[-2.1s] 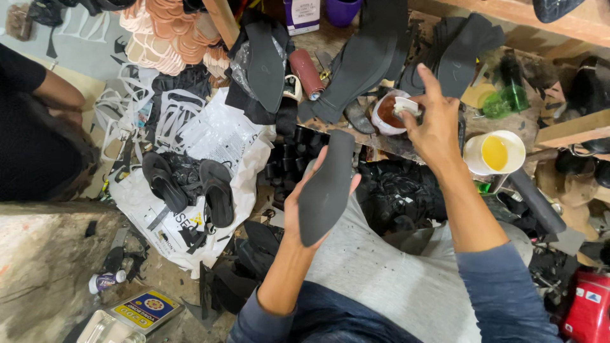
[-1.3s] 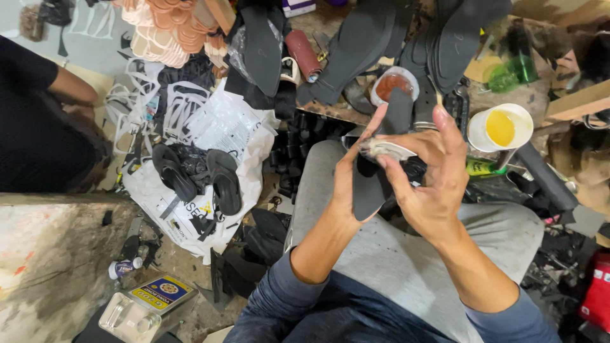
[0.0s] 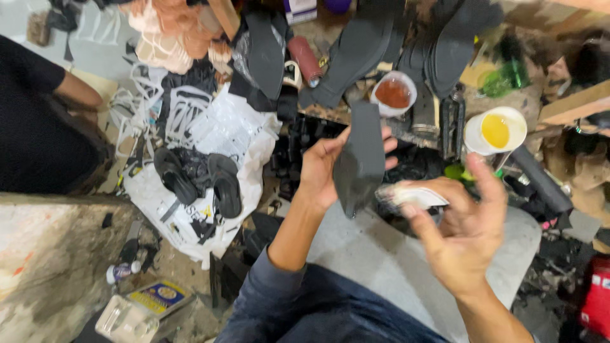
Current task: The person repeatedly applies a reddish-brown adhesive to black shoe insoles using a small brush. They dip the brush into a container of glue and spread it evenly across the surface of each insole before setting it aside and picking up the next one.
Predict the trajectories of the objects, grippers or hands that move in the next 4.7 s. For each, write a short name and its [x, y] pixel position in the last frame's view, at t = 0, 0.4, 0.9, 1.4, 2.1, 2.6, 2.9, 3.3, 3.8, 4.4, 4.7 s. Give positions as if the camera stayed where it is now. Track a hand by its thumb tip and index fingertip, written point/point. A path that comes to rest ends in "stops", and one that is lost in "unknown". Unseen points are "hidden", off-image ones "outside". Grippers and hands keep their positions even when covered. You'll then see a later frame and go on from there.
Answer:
small white glue brush: [412, 197] [414, 149] [387, 116] [362, 106] [350, 146] [344, 139] [338, 181] [318, 170] [330, 166] [348, 135] [314, 171]
black pointed insole: [360, 159] [310, 143] [342, 157] [344, 143] [344, 133] [344, 130] [337, 126] [336, 118] [330, 116] [327, 112] [323, 101]
left hand: [338, 131]/[375, 113] [280, 116]/[321, 91] [321, 152]/[344, 120] [285, 114]/[350, 104] [290, 104]/[348, 97] [319, 124]/[346, 94] [316, 119]/[336, 89] [317, 112]/[335, 83] [308, 110]/[327, 82] [300, 109]/[323, 87] [293, 99]/[315, 77]
right hand: [404, 205]/[470, 156] [406, 159]/[469, 118] [385, 126]/[436, 88] [363, 115]/[414, 72] [347, 154]/[348, 142] [346, 153]/[381, 128] [341, 194]/[346, 177] [323, 177]/[329, 152] [337, 177]/[333, 144] [354, 141]/[354, 117] [323, 171]/[329, 157]

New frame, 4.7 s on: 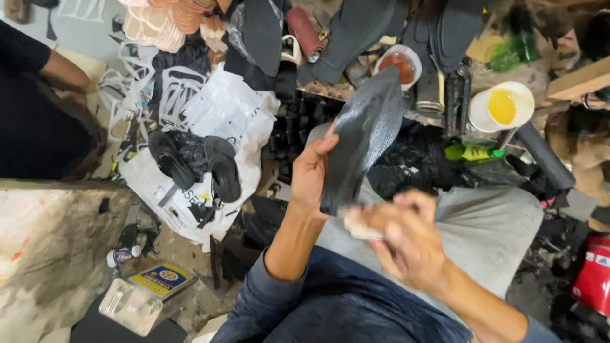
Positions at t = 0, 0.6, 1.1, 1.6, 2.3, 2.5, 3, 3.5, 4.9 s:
small white glue brush: [364, 225] [384, 201] [345, 247] [389, 140] [392, 126] [359, 156] [352, 172] [313, 215] [281, 167]
black pointed insole: [363, 139] [369, 126] [362, 118] [360, 153] [359, 161] [357, 156] [340, 135] [292, 119] hidden
left hand: [331, 138]/[354, 111] [336, 121]/[361, 97] [336, 120]/[367, 82] [338, 148]/[363, 109] [332, 151]/[362, 120] [311, 137]/[362, 123] [313, 132]/[340, 97] [269, 127]/[284, 86] [206, 186]/[194, 176]
right hand: [370, 221]/[384, 214] [386, 220]/[386, 211] [358, 246]/[345, 227] [386, 147]/[415, 123] [389, 132]/[456, 90] [358, 162]/[362, 143] [353, 186]/[361, 166] [317, 214]/[328, 195] [284, 165]/[281, 146]

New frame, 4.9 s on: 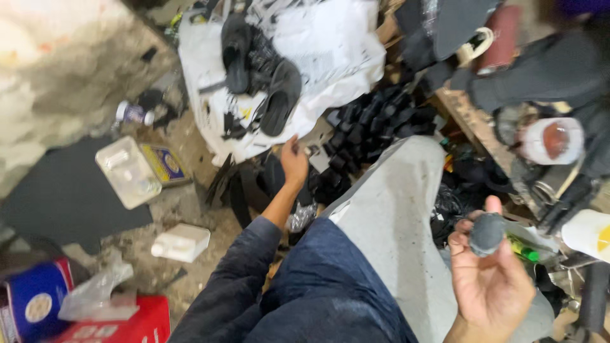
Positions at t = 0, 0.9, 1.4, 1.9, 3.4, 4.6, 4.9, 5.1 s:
small white glue brush: [487, 234] [509, 279] [578, 157] [553, 133] [520, 293] [561, 159] [529, 132] [540, 133]
black pointed insole: [459, 21] [435, 24] [405, 196] [390, 184] [438, 181] [392, 154] [395, 163] [399, 171]
left hand: [302, 146]/[296, 127] [496, 38]/[501, 0] [468, 201]/[498, 188] [442, 182]/[467, 159] [489, 193]/[519, 176] [418, 148]/[482, 147] [416, 160]/[458, 144] [425, 169]/[460, 151]
right hand: [516, 247]/[492, 207] [510, 291]/[534, 269] [562, 166]/outside [540, 146]/outside [485, 282]/outside [546, 168]/outside [521, 141]/[597, 107] [532, 142]/outside

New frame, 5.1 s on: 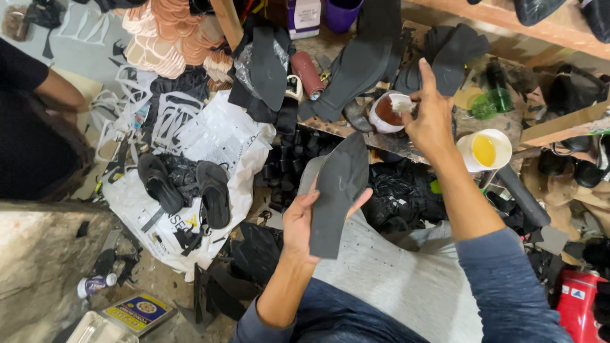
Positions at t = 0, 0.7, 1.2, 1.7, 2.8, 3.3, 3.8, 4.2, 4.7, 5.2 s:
small white glue brush: [401, 104] [393, 187] [412, 199] [380, 236] [380, 236] [379, 249] [421, 203] [394, 269] [403, 281] [362, 290]
black pointed insole: [338, 192] [383, 202] [382, 212] [384, 209] [376, 204] [375, 202] [372, 205] [370, 198] [367, 193] [362, 189]
left hand: [315, 193]/[336, 161] [351, 187]/[382, 163] [322, 188]/[384, 170] [315, 187]/[382, 172] [354, 197]/[370, 168] [356, 197]/[367, 163] [343, 206]/[363, 169] [333, 201]/[356, 176] [333, 197]/[358, 168] [335, 195]/[353, 152]
right hand: [403, 113]/[426, 61] [392, 194]/[453, 151] [399, 207]/[460, 178] [380, 242]/[405, 220] [384, 237]/[434, 225] [380, 260]/[398, 248] [417, 213]/[492, 206] [386, 267]/[450, 258] [390, 272]/[424, 267] [364, 293]/[407, 301]

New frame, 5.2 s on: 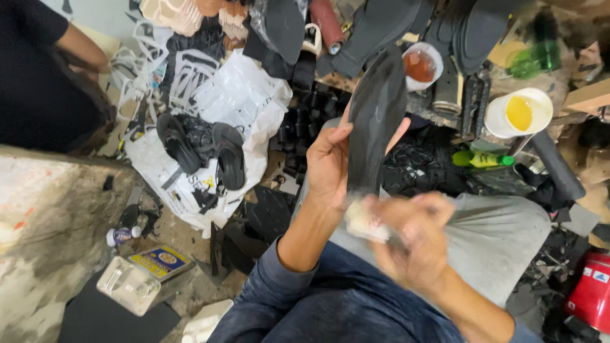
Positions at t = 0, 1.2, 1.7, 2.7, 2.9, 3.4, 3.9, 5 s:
small white glue brush: [366, 221] [353, 170] [355, 121] [288, 108] [289, 113] [397, 35] [383, 33] [341, 129]
black pointed insole: [376, 122] [354, 144] [245, 160] hidden hidden hidden hidden hidden
black pointed insole: [285, 27] [285, 27] [285, 27] [285, 27] [266, 5] [280, 38] [314, 158] [359, 138]
left hand: [345, 126]/[369, 82] [328, 147]/[349, 118] [228, 159]/[228, 142] [212, 103]/[199, 87] [220, 12]/outside outside [278, 105]/[289, 81] [329, 92]/[350, 65]
right hand: [369, 229]/[413, 224] [362, 174]/[358, 138] [344, 139]/[386, 79] [282, 123]/[311, 77] [282, 127]/[314, 79] [387, 52]/outside [386, 49]/outside [339, 146]/[391, 72]

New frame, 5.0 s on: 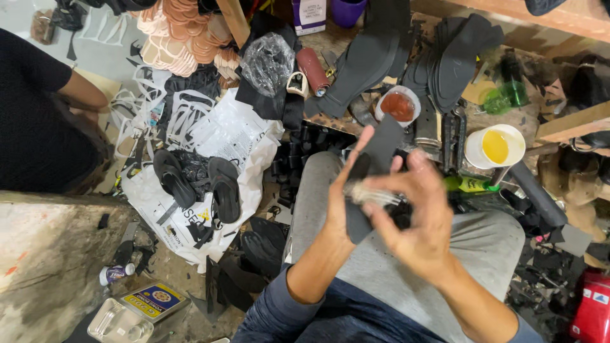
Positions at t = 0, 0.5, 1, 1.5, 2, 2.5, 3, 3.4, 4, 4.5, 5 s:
small white glue brush: [374, 194] [365, 237] [364, 235] [381, 215] [426, 123] [390, 108] [366, 166] [379, 181] [344, 232] [355, 225] [325, 278]
black pointed insole: [370, 179] [365, 170] [349, 168] [346, 169] [334, 207] [297, 201] [345, 193] [361, 207] [353, 187] [357, 183] [352, 173]
left hand: [353, 153]/[369, 127] [345, 154]/[359, 129] [325, 152]/[336, 124] [323, 152]/[335, 127] [300, 181]/[343, 172] [265, 194]/[295, 159] [320, 204]/[334, 155] [308, 190]/[357, 168] [285, 180]/[344, 160] [294, 176]/[344, 157] [293, 174]/[336, 156]
right hand: [369, 205]/[421, 151] [363, 237]/[416, 203] [363, 244]/[413, 215] [370, 232]/[424, 192] [417, 132]/[465, 92] [394, 117]/[404, 67] [367, 181]/[406, 123] [371, 192]/[427, 153] [348, 232]/[374, 197] [354, 238]/[387, 211] [333, 271]/[338, 251]

